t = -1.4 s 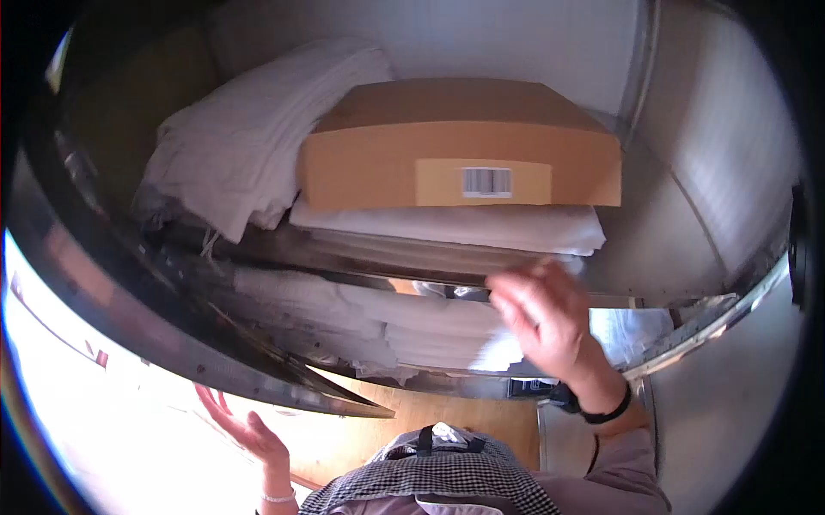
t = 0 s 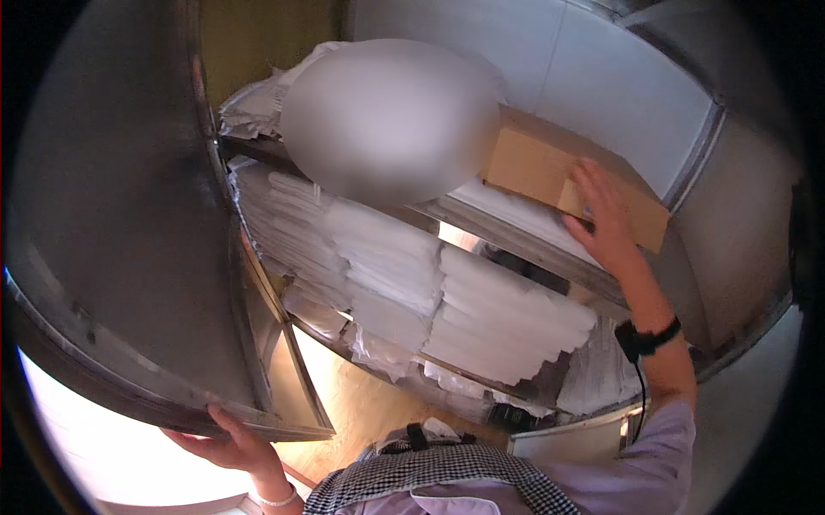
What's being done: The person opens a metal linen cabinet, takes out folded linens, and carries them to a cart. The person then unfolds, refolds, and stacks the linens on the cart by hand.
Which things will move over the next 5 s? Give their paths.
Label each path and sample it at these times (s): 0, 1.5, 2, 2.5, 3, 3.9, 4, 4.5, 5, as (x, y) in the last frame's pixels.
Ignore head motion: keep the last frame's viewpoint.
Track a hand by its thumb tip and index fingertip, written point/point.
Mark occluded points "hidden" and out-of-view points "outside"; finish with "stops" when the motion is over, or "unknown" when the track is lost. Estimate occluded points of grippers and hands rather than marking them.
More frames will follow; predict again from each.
brown cardboard box: (574, 178) (604, 201) (667, 261) (667, 256) (681, 256) (677, 256) (677, 253) stops
stainless steel cabinet door: (129, 245) (386, 178) stops
left hand: (203, 404)/(160, 417) (535, 142)/(527, 143) (639, 203)/(622, 192) (627, 196)/(607, 194) (655, 248)/(655, 239) (527, 202)/(534, 179) (536, 191)/(534, 173) (545, 167)/(531, 160) (496, 201)/(506, 171)
right hand: (579, 213)/(587, 164) (685, 215)/(658, 219) (732, 301)/(714, 295) (729, 311)/(715, 303) (701, 305)/(697, 304) (656, 265)/(665, 242) (656, 267)/(665, 242) (610, 250)/(620, 208) (625, 256)/(622, 233)

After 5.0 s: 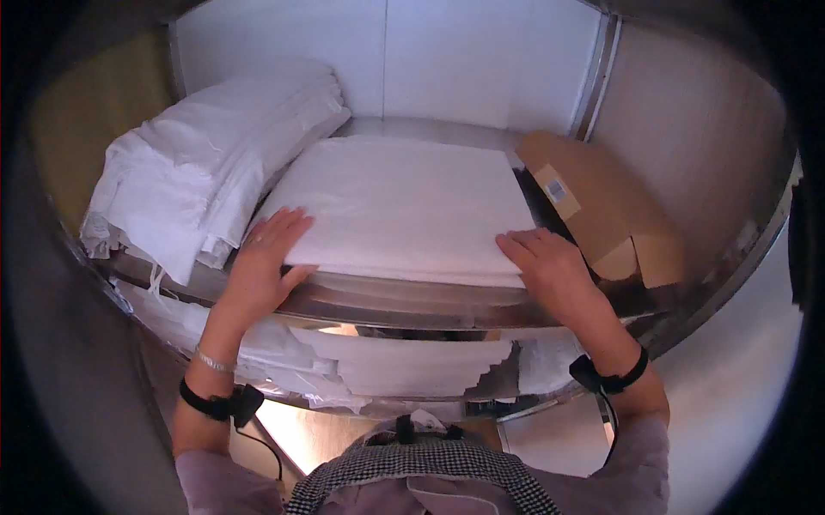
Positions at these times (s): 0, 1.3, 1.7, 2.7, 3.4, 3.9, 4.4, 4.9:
loosely folded white linens with tag: (206, 148) (206, 148) (206, 148) (215, 116) (214, 112) (173, 218) stops
bundle of white pillowcases: (425, 353) (425, 353) (425, 353) (425, 353) (425, 353) (425, 353) (425, 353) (398, 334)
left hand: (310, 267)/(310, 221) (261, 259)/(246, 249) (258, 278)/(240, 246) (249, 282)/(229, 243) (224, 309)/(219, 286) (198, 336)/(193, 317) (260, 377)/(262, 364) (309, 356)/(298, 335)
right hand: (522, 265)/(508, 236) (459, 250)/(462, 155) (344, 277)/(336, 201) (143, 115)/(161, 96) (160, 97)/(184, 85) (176, 295)/(150, 268) (450, 369)/(449, 361) (498, 324)/(498, 324)

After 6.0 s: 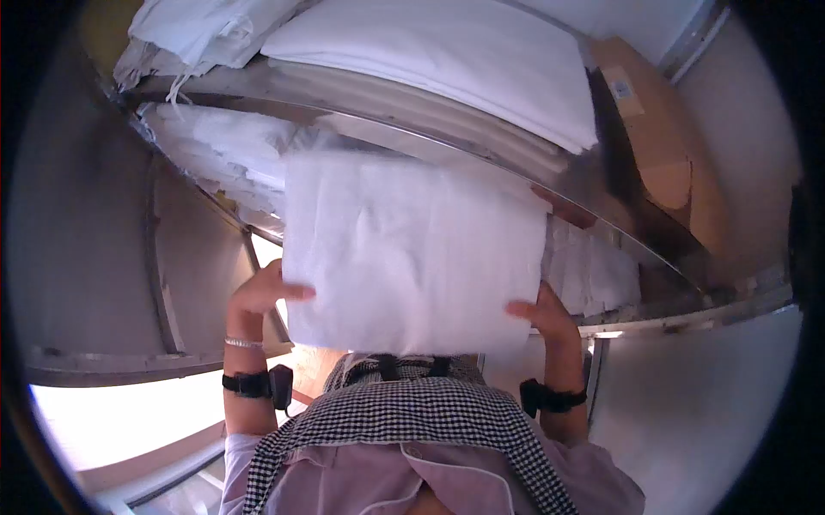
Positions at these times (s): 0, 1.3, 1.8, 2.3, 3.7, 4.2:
stainless steel cabinet door: (90, 238) (90, 238) (125, 268) (168, 176) (60, 135) (60, 135)
bundle of white pillowcases: (412, 251) (229, 433) (208, 483) (172, 424) (48, 177) (96, 74)
left hand: (312, 290)/(317, 256) (246, 458)/(239, 442) (232, 492)/(225, 489) (198, 443)/(187, 435) (47, 195)/(44, 177) (77, 90)/(80, 86)
right hand: (506, 302)/(502, 275) (274, 344)/(266, 330) (172, 382)/(168, 376) (216, 394)/(229, 386) (57, 184)/(59, 183) (124, 46)/(136, 39)

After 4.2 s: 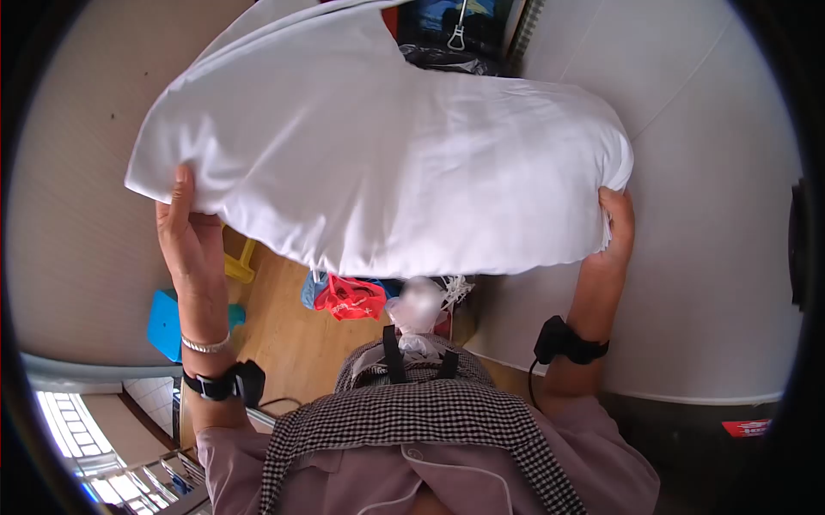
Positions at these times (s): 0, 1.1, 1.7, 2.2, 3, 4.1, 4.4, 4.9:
bundle of white pillowcases: (387, 167) (407, 176) (403, 170) (376, 150) (378, 187) (368, 161) (379, 172) (390, 180)
left hand: (188, 167)/(190, 146) (315, 189)/(310, 185) (332, 165)/(329, 157) (322, 189)/(339, 171) (326, 159)/(323, 166) (317, 136)/(311, 140) (341, 138)/(335, 144) (372, 161)/(368, 159)
right hand: (602, 189)/(583, 159) (497, 200)/(504, 208) (495, 216)/(508, 222) (378, 132)/(389, 144) (342, 294)/(351, 301) (332, 153)/(330, 165) (323, 200)/(320, 200) (322, 183)/(320, 185)

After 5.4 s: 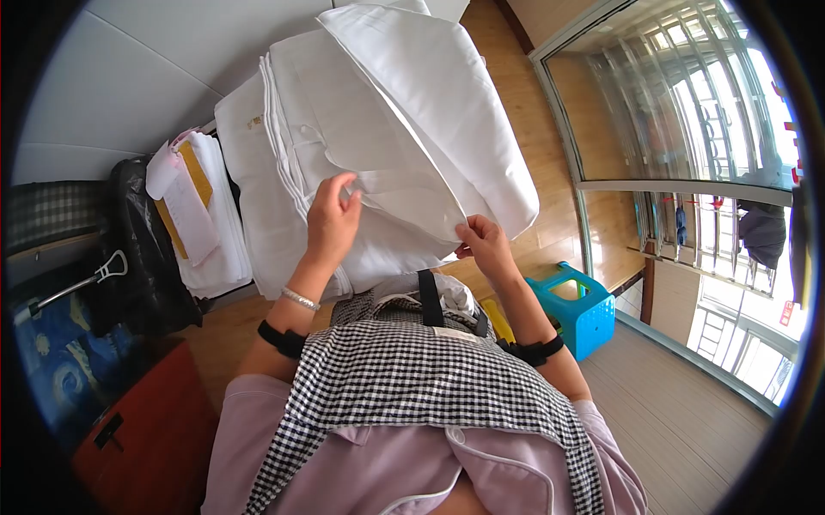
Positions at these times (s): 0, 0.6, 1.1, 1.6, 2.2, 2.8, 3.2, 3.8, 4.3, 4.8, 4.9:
bundle of white pillowcases: (412, 135) (406, 146) (413, 144) (417, 141) (396, 146) (421, 148) (438, 129) (421, 126) (408, 127) (425, 127) (428, 121)
left hand: (363, 192)/(354, 177) (359, 241)/(357, 235) (385, 173)/(389, 168) (351, 190)/(346, 180) (354, 182)/(363, 186) (378, 191)/(360, 200) (381, 195)/(361, 197) (420, 190)/(416, 169) (452, 231)/(451, 230) (441, 217)/(439, 213) (466, 241)/(461, 227)
right hand: (458, 222)/(456, 228) (449, 223)/(447, 227) (417, 253)/(418, 245) (538, 186)/(520, 197) (446, 249)/(433, 228) (546, 166)/(542, 150) (597, 188)/(587, 181) (533, 185)/(546, 170) (483, 150)/(483, 139) (557, 168)/(552, 167) (523, 177)/(524, 166)

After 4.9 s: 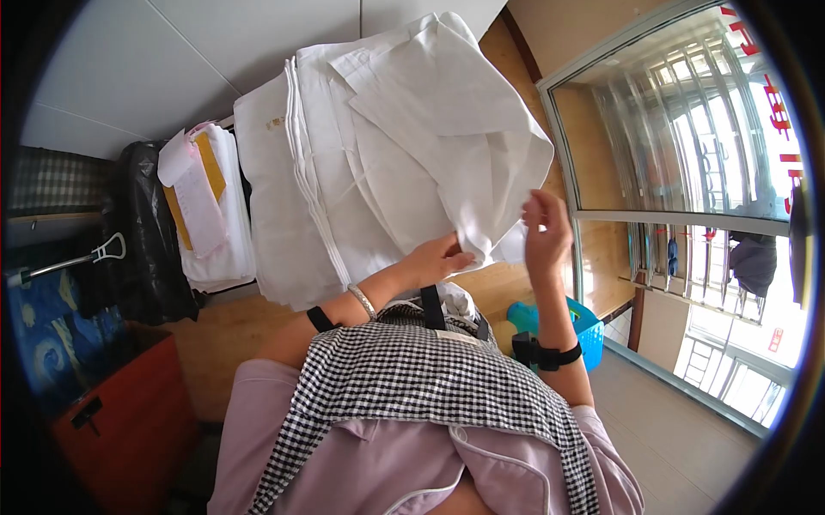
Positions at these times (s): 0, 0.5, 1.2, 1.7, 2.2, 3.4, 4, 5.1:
bundle of white pillowcases: (445, 142) (440, 152) (445, 149) (437, 155) (440, 151) (471, 162) (468, 159) (421, 171)
left hand: (471, 256)/(466, 243) (438, 267)/(439, 249) (441, 230)/(443, 224) (369, 121)/(372, 122) (363, 138)/(367, 127) (441, 182)/(446, 164) (475, 154)/(478, 142) (359, 155)/(372, 145)
right hand: (530, 200)/(530, 190) (484, 231)/(494, 209) (524, 212)/(513, 206) (480, 263)/(474, 266) (499, 266)/(502, 256) (608, 146)/(581, 136) (606, 129)/(590, 125) (455, 169)/(450, 159)

